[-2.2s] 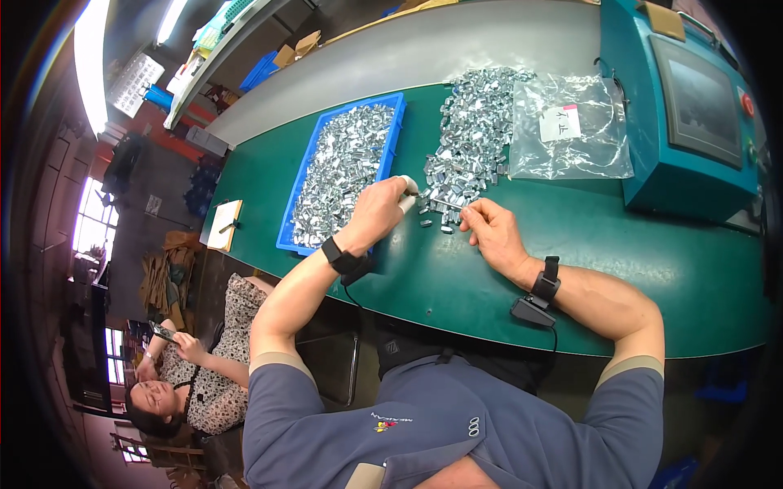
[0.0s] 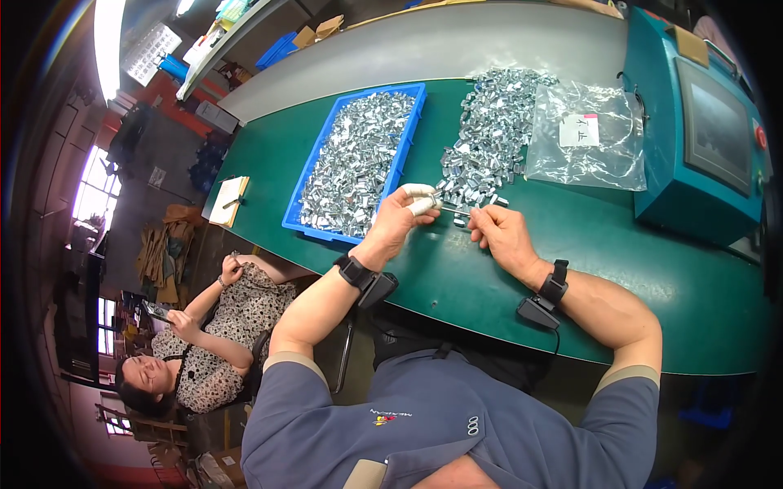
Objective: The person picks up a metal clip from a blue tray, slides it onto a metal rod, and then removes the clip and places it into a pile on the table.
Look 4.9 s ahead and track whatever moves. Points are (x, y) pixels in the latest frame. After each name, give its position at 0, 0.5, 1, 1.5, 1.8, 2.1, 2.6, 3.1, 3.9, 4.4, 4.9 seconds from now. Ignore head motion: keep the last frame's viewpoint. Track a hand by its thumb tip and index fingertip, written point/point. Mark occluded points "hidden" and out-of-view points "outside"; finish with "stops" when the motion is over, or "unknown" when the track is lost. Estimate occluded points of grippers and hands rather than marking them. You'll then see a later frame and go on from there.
thin metal rod: (456, 211) (460, 218) (457, 220) (475, 195) (475, 198) (459, 207) (452, 223) (458, 229) (460, 211) (460, 215) (459, 229)
small silver metal clip: (437, 203) (456, 217) (449, 219) hidden hidden hidden hidden hidden hidden hidden hidden
small silver metal clip: hidden hidden hidden (459, 223) (452, 225) (443, 227) (432, 223) (450, 230) hidden hidden hidden
small silver metal clip: hidden hidden hidden hidden hidden hidden hidden hidden (441, 200) (448, 216) (453, 229)
left hand: (433, 204)/(434, 195) (452, 218)/(450, 210) (438, 218)/(436, 210) (428, 198)/(429, 186) (456, 239)/(456, 226) (442, 235)/(442, 223) (440, 229)/(438, 219) (448, 236)/(447, 227) (438, 208)/(439, 195) (443, 213)/(441, 208) (452, 227)/(449, 221)
right hand: (472, 210)/(470, 229) (473, 214)/(471, 227) (471, 215)/(470, 238) (495, 194)/(485, 218) (493, 195)/(484, 219) (480, 206)/(475, 224) (469, 220)/(468, 233) (465, 221)/(469, 244) (478, 206)/(473, 228) (474, 212)/(471, 226) (465, 224)/(465, 241)

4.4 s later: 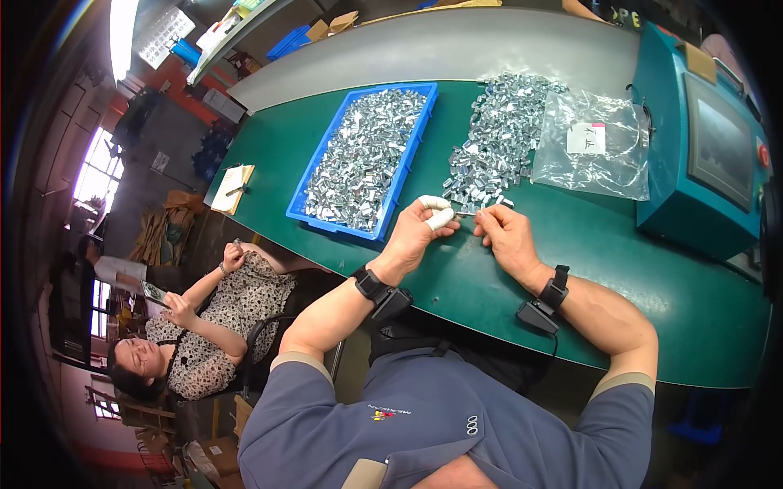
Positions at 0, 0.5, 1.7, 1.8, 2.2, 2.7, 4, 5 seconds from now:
thin metal rod: (466, 214) (464, 227) (478, 199) (479, 200) (480, 199) (499, 173) (535, 215) (465, 218)
left hand: (449, 211)/(448, 206) (457, 225)/(455, 219) (436, 216)/(448, 198) (436, 216)/(449, 199) (419, 230)/(433, 214) (433, 267)/(440, 237) (503, 214)/(506, 207) (440, 229)/(441, 218)
right hand: (480, 211)/(476, 225) (471, 222)/(469, 240) (496, 198)/(488, 220) (497, 199)/(488, 220) (498, 196)/(489, 218) (519, 178)/(508, 196) (556, 217)/(543, 235) (483, 219)/(479, 231)

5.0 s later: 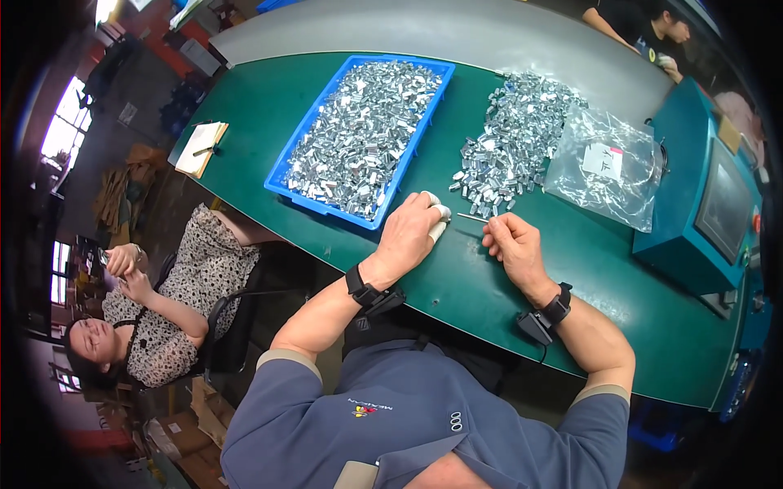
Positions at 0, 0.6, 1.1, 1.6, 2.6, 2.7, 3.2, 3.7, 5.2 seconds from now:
thin metal rod: (472, 218) (466, 224) (465, 238) (468, 237) (474, 208) (475, 210) (477, 216) (480, 220) hidden
small silver metal clip: (447, 218) (450, 220) (457, 236) (456, 236) hidden hidden hidden hidden hidden
small silver metal clip: hidden hidden hidden hidden (452, 200) (455, 206) (464, 211) (474, 219) hidden
left hand: (442, 224)/(446, 213) (448, 223)/(448, 213) (456, 238)/(455, 228) (455, 238)/(455, 228) (451, 206)/(451, 196) (453, 211)/(455, 201) (457, 216)/(463, 208) (465, 226)/(468, 216) (460, 181)/(457, 178)
right hand: (492, 222)/(484, 233) (485, 228)/(479, 232) (474, 239)/(472, 248) (480, 232)/(478, 246) (494, 212)/(489, 221) (495, 213)/(490, 221) (491, 214)/(486, 228) (492, 214)/(484, 239) (515, 205)/(508, 218)

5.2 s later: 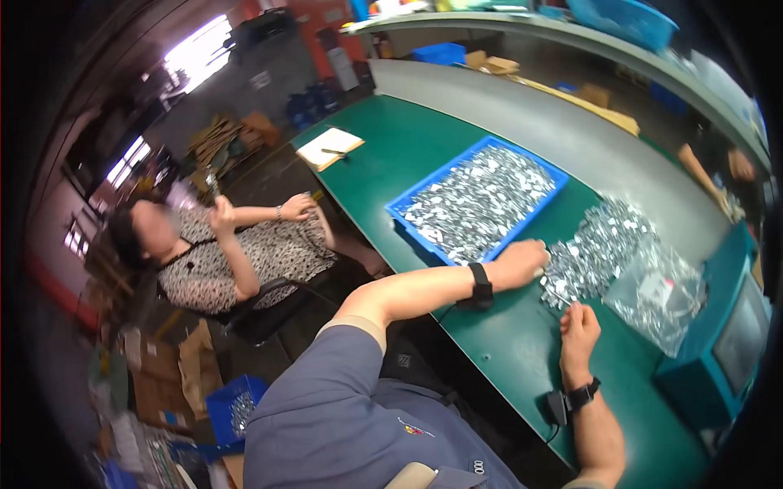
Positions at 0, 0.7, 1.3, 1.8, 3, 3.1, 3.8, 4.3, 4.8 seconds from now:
thin metal rod: hidden (430, 235) (282, 227) (300, 217) (529, 319) (526, 321) (529, 332) (526, 332) (534, 333)
left hand: (540, 271)/(538, 268) (507, 310)/(508, 301) (508, 314)/(511, 304) (524, 328)/(525, 319) (506, 313)/(506, 307) (504, 315)/(505, 309) (505, 330)/(509, 323) stops
right hand: (575, 304)/(566, 313) (442, 251)/(440, 257) (284, 240)/(287, 251) (306, 226)/(308, 242) (540, 326)/(539, 336) (538, 329)/(539, 340) (544, 329)/(544, 343) (538, 328)/(536, 329) (543, 328)/(541, 331)

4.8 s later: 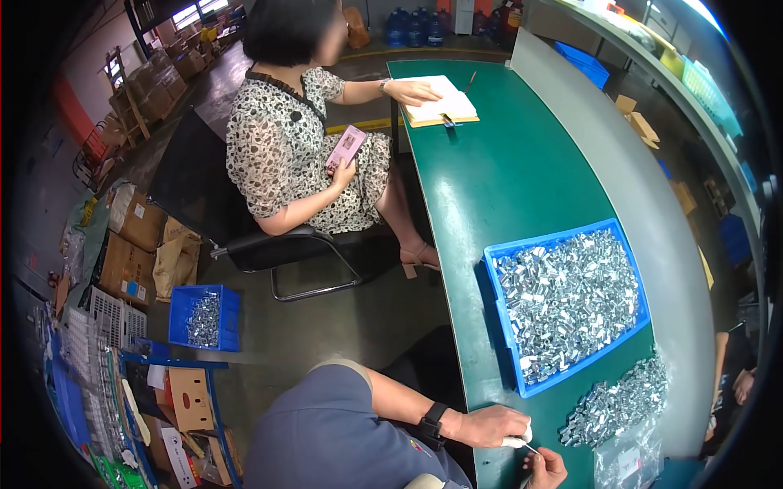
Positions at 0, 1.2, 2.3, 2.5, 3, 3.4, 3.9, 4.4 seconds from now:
thin metal rod: (532, 450) (526, 455) (528, 444) (525, 440) (526, 437) (520, 437) (536, 423) (534, 425)
left hand: (519, 445)/(522, 439) (516, 450)/(516, 444) (519, 441)/(520, 435) (518, 441)/(522, 433) (517, 437)/(520, 429) (516, 439)/(519, 432) (568, 346)/(571, 337) (580, 319)/(591, 311)
right hand: (542, 453)/(538, 451) (529, 459)/(523, 460) (531, 447)/(528, 445) (531, 446)/(528, 444) (529, 441)/(526, 443) (528, 439)/(519, 447) (552, 431)/(536, 441) (548, 432)/(532, 440)

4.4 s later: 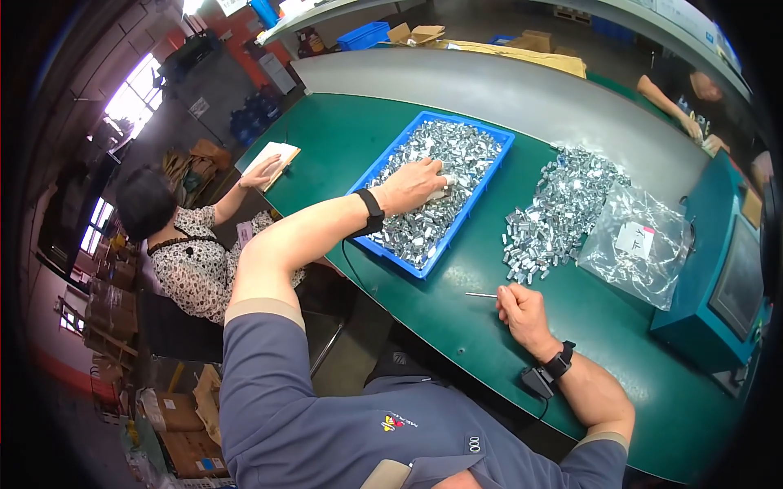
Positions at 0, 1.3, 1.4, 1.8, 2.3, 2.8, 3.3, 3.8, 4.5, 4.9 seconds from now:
thin metal rod: (482, 295) (482, 301) (481, 302) (480, 299) (487, 301) (492, 295) (506, 270) (507, 271) (518, 275) (513, 277)
left hand: (442, 195)/(446, 181) (431, 178)/(420, 154) (434, 171)/(423, 151) (438, 153)/(433, 136) (469, 180)/(470, 175) (469, 184)/(468, 173) (474, 288)/(475, 271) (467, 294)/(467, 281) (511, 275)/(518, 262) (494, 281)/(495, 269)
right hand: (501, 289)/(499, 307) (500, 298)/(499, 313) (499, 298)/(498, 314) (497, 295)/(498, 311) (504, 295)/(505, 313) (508, 290)/(509, 307) (523, 274)/(519, 283) (524, 274)/(521, 282) (540, 280)/(534, 284) (533, 279)/(527, 286)

